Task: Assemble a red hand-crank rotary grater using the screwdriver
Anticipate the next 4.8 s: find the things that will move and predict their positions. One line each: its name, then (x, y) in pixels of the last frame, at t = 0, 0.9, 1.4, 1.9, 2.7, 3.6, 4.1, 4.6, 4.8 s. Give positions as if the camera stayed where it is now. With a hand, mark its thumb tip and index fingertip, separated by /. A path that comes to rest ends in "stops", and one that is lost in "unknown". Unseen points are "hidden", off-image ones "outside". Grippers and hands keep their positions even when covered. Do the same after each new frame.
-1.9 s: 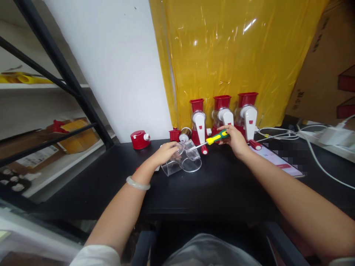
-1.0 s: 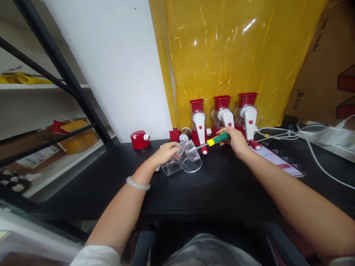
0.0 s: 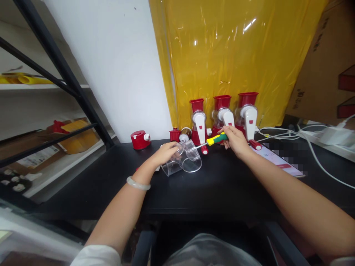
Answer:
right hand: (222, 126)/(220, 133) (222, 125)/(220, 132) (223, 132)/(220, 131) (224, 130)/(221, 132) (224, 127)/(220, 131) (222, 125)/(220, 133) (225, 129)/(218, 128) (224, 124)/(217, 130) (229, 123)/(218, 127)

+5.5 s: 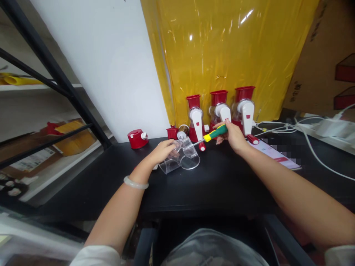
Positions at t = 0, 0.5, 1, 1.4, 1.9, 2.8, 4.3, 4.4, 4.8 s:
green and yellow screwdriver: (211, 135) (211, 136) (211, 136) (211, 136) (211, 135) (211, 135) (225, 126) (225, 126) (212, 137)
clear plastic grater housing: (180, 155) (180, 155) (180, 156) (180, 155) (180, 155) (180, 155) (177, 147) (176, 142) (171, 133)
left hand: (175, 147)/(179, 147) (175, 147)/(179, 147) (176, 147)/(180, 147) (176, 147)/(179, 147) (175, 147)/(179, 147) (176, 148)/(180, 147) (172, 138)/(175, 141) (169, 135)/(175, 138) (165, 133)/(174, 132)
right hand: (223, 119)/(215, 128) (219, 123)/(215, 125) (221, 124)/(215, 126) (221, 121)/(215, 129) (218, 123)/(216, 127) (219, 124)/(216, 126) (241, 116)/(237, 119) (236, 118)/(235, 119) (212, 134)/(217, 134)

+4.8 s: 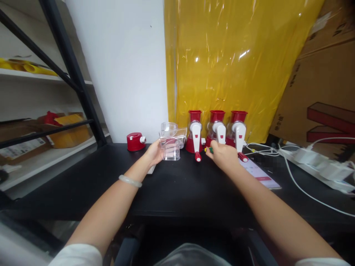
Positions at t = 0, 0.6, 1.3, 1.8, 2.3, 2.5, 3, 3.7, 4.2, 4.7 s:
green and yellow screwdriver: (209, 150) hidden hidden hidden hidden hidden (209, 161) stops
clear plastic grater housing: (172, 141) (171, 139) (171, 138) (168, 114) (170, 113) (175, 112) (186, 117) (180, 136) (179, 138) (178, 139)
red grater base with white knob: (135, 142) (135, 142) (135, 142) (135, 142) (135, 141) (137, 139) (175, 157) (179, 164) stops
left hand: (167, 140)/(175, 140) (165, 140)/(170, 137) (166, 138)/(172, 136) (149, 130)/(147, 127) (142, 143)/(128, 133) (144, 140)/(129, 130) (175, 166)/(176, 141) (180, 168)/(180, 150) (178, 162)/(174, 148) (178, 162)/(175, 150)
right hand: (209, 147)/(213, 148) (207, 160)/(208, 157) (185, 154)/(191, 140) (174, 116)/(183, 109) (176, 113)/(182, 102) (180, 114)/(184, 97) (194, 112)/(194, 89) (177, 129)/(172, 115) (174, 132)/(168, 118) (172, 132)/(168, 118)

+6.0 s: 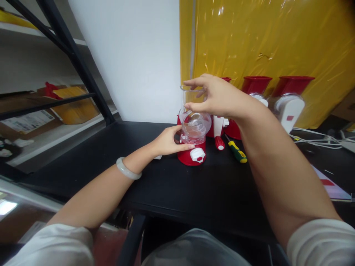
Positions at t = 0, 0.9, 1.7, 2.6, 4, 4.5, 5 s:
clear plastic grater housing: (195, 118) (195, 118) (193, 123) (194, 117) (180, 118) (164, 110) (169, 114)
red grater base with white knob: (191, 152) (192, 152) (192, 152) (187, 153) (175, 155) (177, 146) (182, 151)
metal grater drum: hidden hidden hidden hidden hidden (203, 84) (203, 104)
left hand: (194, 147)/(193, 132) (194, 147)/(192, 132) (194, 148)/(192, 132) (188, 141)/(187, 128) (173, 131)/(165, 110) (159, 118)/(149, 108) (159, 119)/(156, 111)
right hand: (186, 110)/(181, 87) (185, 109)/(184, 88) (183, 89)/(199, 97) (197, 58)/(207, 89) unknown

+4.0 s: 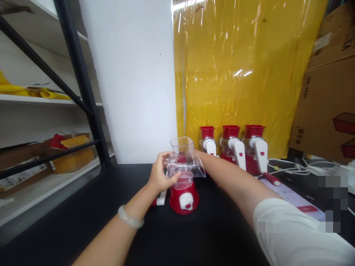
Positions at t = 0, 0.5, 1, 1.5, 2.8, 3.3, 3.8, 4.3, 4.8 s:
clear plastic grater housing: (184, 161) (172, 155) (175, 158) (176, 158) (182, 160) (187, 162) (188, 160) (190, 155) (191, 155)
red grater base with white knob: (184, 198) (184, 187) (190, 193) (188, 193) (191, 198) (193, 201) (193, 198) (196, 190) (197, 189)
metal grater drum: hidden (197, 133) (201, 147) (191, 157) (186, 162) (187, 166) (187, 162) (189, 158) (190, 158)
white crank handle with red grip: (161, 199) (161, 199) (161, 199) (161, 199) (161, 199) (162, 197) (163, 177) (164, 159) (169, 164)
left hand: (179, 173)/(172, 155) (168, 163)/(158, 154) (169, 164)/(164, 156) (169, 164)/(164, 156) (175, 172)/(170, 153) (177, 182)/(177, 169) unknown

